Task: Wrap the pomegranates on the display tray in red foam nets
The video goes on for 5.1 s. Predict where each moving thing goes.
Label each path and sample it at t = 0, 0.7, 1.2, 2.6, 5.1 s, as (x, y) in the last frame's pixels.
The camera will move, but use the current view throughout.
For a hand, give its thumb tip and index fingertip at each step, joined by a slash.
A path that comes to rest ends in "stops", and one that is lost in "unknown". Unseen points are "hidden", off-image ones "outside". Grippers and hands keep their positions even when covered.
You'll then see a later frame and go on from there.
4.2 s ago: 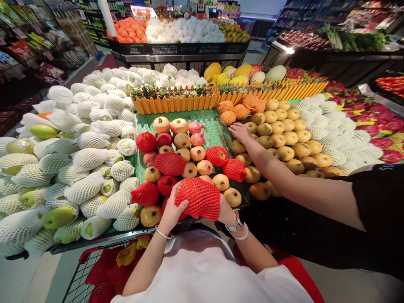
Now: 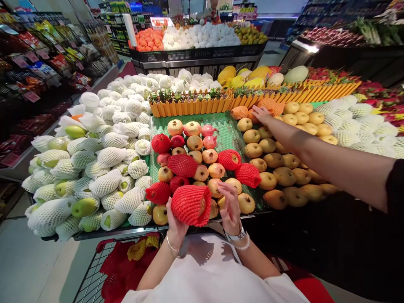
pomegranate: hidden (199, 202) (200, 204) (209, 196) (225, 142)
red foam net: hidden (199, 202) (200, 204) (209, 196) (226, 142)
right hand: (215, 215)/(215, 188) (220, 193)/(215, 192) (212, 185)/(203, 183) (234, 199)/(225, 175) (224, 178)/(222, 168)

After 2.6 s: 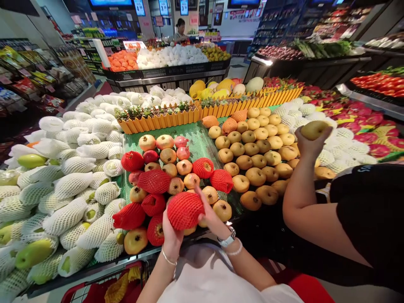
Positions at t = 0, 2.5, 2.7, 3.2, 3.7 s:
pomegranate: (185, 210) (198, 152) stops
red foam net: (185, 210) (199, 152) stops
red foam net: hidden outside outside (144, 208) (172, 220)
left hand: (167, 205)/(175, 198) (85, 300)/outside outside/(50, 297) (135, 228)/(133, 227) (166, 233)/(165, 237)
right hand: (199, 213)/(194, 187) (192, 191)/(190, 180) (201, 200)/(198, 191) (193, 220)/(188, 209) (196, 211)/(190, 207)

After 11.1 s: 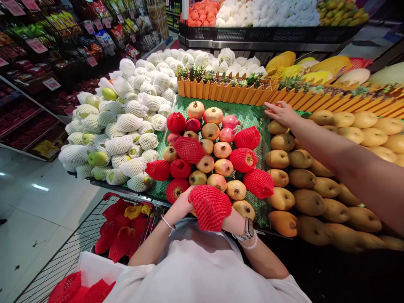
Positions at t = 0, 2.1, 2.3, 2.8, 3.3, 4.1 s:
pomegranate: (210, 209) (208, 194) (208, 195) (206, 195) (204, 196) (200, 192)
red foam net: (210, 207) (206, 193) (205, 194) (213, 194) (201, 194) (200, 192)
left hand: (202, 199)/(205, 190) (193, 198)/(187, 196) (187, 197)/(184, 195) (190, 203)/(190, 197) (186, 194)/(189, 188) (191, 198)/(191, 188)

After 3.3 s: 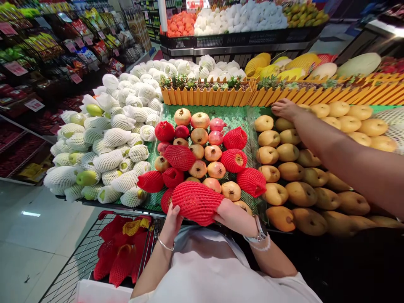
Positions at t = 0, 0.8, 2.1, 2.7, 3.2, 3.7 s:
pomegranate: (199, 203) (196, 199) (187, 206) (205, 203) (172, 218) (141, 219)
red foam net: (196, 202) (196, 199) (187, 206) (205, 203) (172, 218) (141, 219)
left hand: (180, 204)/(184, 196) (185, 208)/(185, 196) (164, 206)/(176, 193) (162, 215)/(168, 201) (147, 215)/(158, 208) (126, 214)/(140, 207)

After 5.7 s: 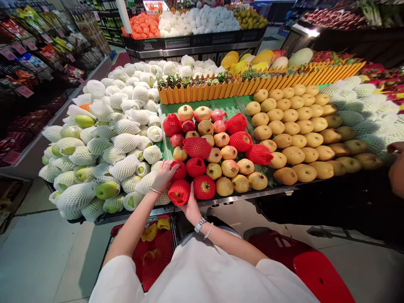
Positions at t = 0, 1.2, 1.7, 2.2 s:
left hand: (173, 173)/(180, 164) (183, 203)/(178, 185) unknown
right hand: (176, 202)/(192, 182) (191, 219)/(187, 201) (199, 233)/(193, 230) (209, 227)/(206, 222)

